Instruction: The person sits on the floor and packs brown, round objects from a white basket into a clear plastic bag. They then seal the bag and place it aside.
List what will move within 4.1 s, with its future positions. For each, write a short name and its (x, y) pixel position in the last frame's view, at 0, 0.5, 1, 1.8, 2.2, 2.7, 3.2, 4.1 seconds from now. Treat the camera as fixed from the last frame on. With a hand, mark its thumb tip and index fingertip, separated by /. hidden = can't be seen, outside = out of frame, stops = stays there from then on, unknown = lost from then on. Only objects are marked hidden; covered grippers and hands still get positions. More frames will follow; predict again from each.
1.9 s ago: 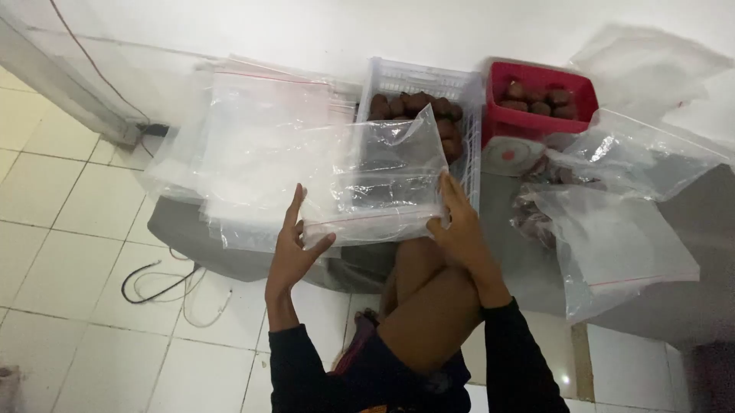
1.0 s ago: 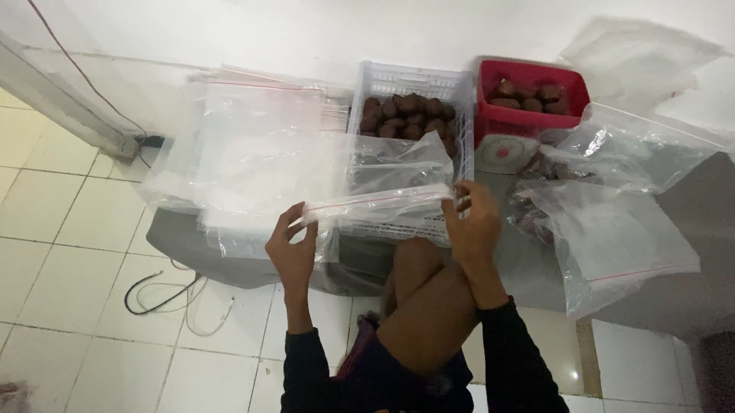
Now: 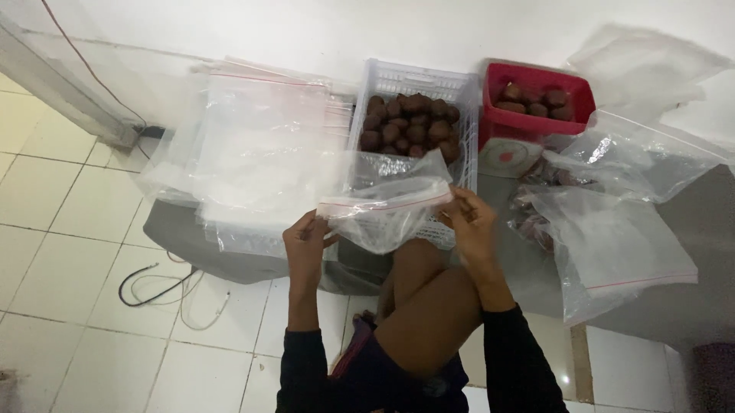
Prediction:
clear zip plastic bag: (384, 201) (377, 222) (382, 222) (369, 215) (367, 214) (369, 197) (384, 195) (381, 190)
left hand: (326, 216)/(331, 207) (320, 216)/(328, 211) (309, 222)/(317, 218) (308, 225)/(307, 228) (318, 230)/(317, 213) (313, 228)/(302, 196) (334, 235)/(328, 200) (318, 216)/(308, 200)
right hand: (446, 198)/(445, 190) (439, 203)/(434, 205) (446, 201)/(436, 213) (426, 213)/(422, 195) (422, 210)/(420, 202) (412, 217)/(430, 182) (441, 210)/(446, 175) (450, 198)/(454, 189)

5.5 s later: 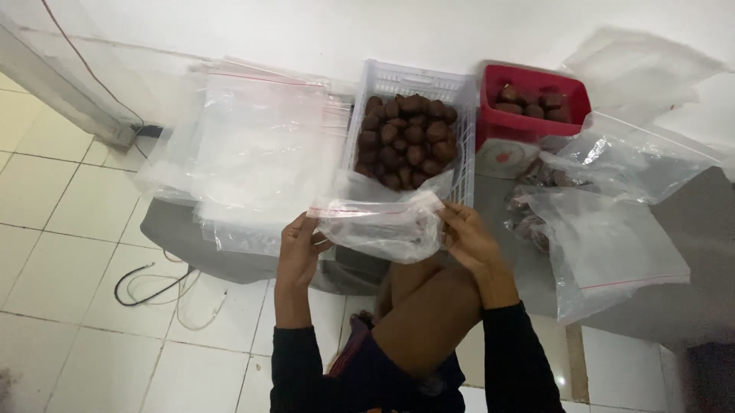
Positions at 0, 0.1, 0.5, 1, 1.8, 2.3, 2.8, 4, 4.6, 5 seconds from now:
clear zip plastic bag: (379, 220) (379, 225) (378, 229) (371, 228) (367, 214) (394, 211) (390, 207) (376, 207) (384, 200) (380, 188)
left hand: (314, 213)/(327, 210) (314, 216)/(327, 214) (305, 213)/(326, 212) (296, 223)/(297, 231) (302, 217)/(297, 216) (339, 253)/(332, 228) (323, 230)/(312, 203) (334, 247)/(308, 195) (331, 235)/(326, 199) (309, 219)/(296, 200)
right hand: (436, 205)/(426, 204) (437, 207)/(426, 209) (446, 217)/(436, 230) (449, 203)/(443, 221) (426, 217)/(420, 191) (450, 211)/(458, 174) (445, 218)/(458, 168) (425, 220)/(439, 178) (436, 216)/(432, 190) (439, 209)/(460, 183)

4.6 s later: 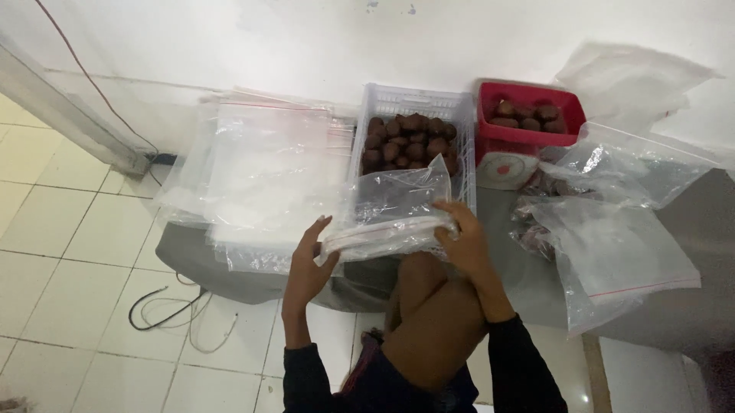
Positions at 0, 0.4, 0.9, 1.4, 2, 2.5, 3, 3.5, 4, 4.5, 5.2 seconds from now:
clear zip plastic bag: (387, 215) (383, 203) (389, 202) (388, 205) (384, 229) (384, 241) (380, 249) (370, 241) (370, 242) (390, 226) (398, 228)
left hand: (338, 250)/(332, 215) (316, 235)/(303, 217) (333, 230)/(319, 219) (329, 228)/(326, 224) (321, 229)/(330, 226) (315, 229)/(326, 234) (304, 240)/(312, 245) (313, 241)/(308, 263) (312, 238)/(314, 251) (333, 240)/(323, 230) (334, 240)/(325, 209)
right hand: (439, 228)/(433, 203) (441, 221)/(460, 195) (450, 211)/(458, 197) (451, 209)/(452, 197) (445, 213)/(439, 206) (447, 224)/(439, 229) (452, 225)/(453, 238) (426, 228)/(429, 208) (426, 231)/(414, 226) (445, 223)/(441, 195) (457, 228)/(464, 189)

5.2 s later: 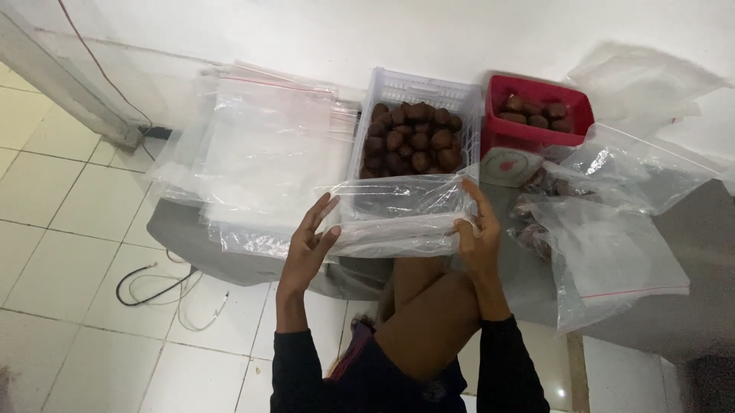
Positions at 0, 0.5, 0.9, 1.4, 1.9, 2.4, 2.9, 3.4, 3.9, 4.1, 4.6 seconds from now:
clear zip plastic bag: (401, 217) (384, 214) (408, 215) (444, 213) (414, 199) (427, 183) (438, 180) (434, 188) stops
handful of brown round fruits: hidden hidden hidden hidden hidden hidden hidden (536, 103) (535, 103) (537, 103) (506, 106)
left hand: (335, 226)/(327, 194) (341, 240)/(325, 200) (354, 234)/(352, 216) (378, 245)/(407, 224) (352, 188)/(367, 179) (387, 203)/(378, 158) (387, 182)/(392, 161) (384, 191)/(390, 165) stops
right hand: (460, 221)/(470, 182) (438, 234)/(446, 185) (468, 216)/(472, 187) (509, 193)/(507, 177) (466, 218)/(472, 189) (491, 167)/(481, 161) (535, 105)/(538, 93) (496, 113)/(531, 103) (495, 116)/(536, 105) (505, 114)/(521, 117) (482, 113)/(513, 92)

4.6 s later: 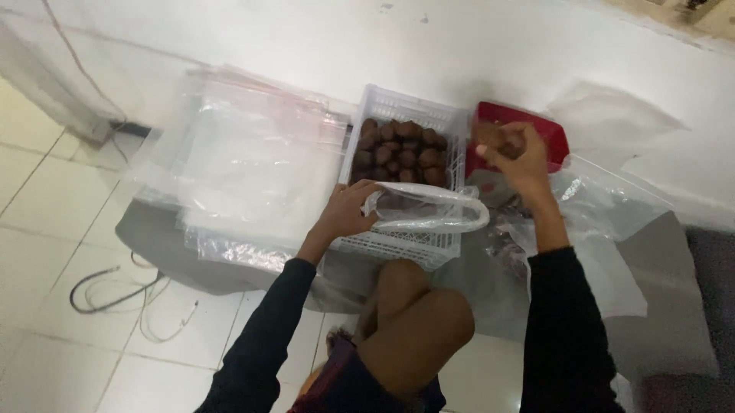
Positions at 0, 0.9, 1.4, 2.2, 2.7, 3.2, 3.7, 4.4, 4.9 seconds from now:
handful of brown round fruits: (500, 140) (392, 208) (387, 208) (380, 206) (380, 206) (380, 206) (380, 206) hidden hidden
handful of brown round fruits: hidden hidden hidden hidden (510, 134) (512, 133) (508, 107) (394, 207) (390, 211)
right hand: (478, 146)/(506, 128) (384, 219)/(390, 200) (371, 218)/(383, 212) (417, 203)/(410, 193) (503, 133)/(513, 126) (486, 136)/(504, 127) (492, 112)/(513, 104) (390, 217)/(399, 205) (393, 213)/(403, 216)

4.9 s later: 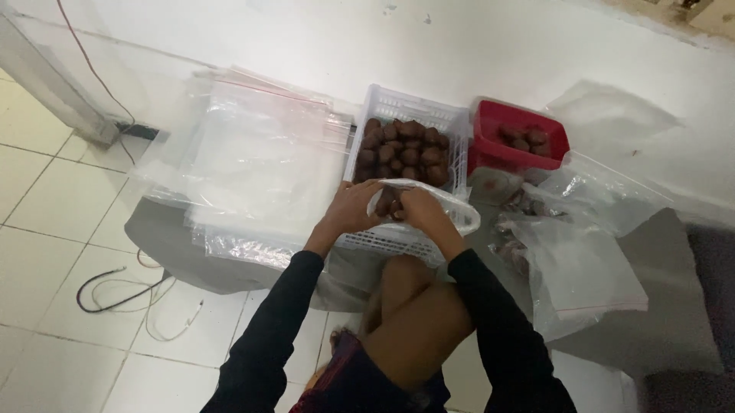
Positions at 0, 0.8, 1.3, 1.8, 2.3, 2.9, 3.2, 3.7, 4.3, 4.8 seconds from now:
handful of brown round fruits: hidden hidden hidden (508, 126) (510, 130) (513, 132) (520, 113) (417, 201) (415, 207) (414, 210)
right hand: (398, 209)/(407, 212) (491, 149)/(493, 147) (527, 120)/(531, 138) (501, 124)/(516, 128) (489, 125)/(501, 122) (487, 135)/(510, 138) (501, 111)/(527, 104) (404, 206)/(418, 198) (409, 205)/(430, 213) (466, 182)/(466, 183)

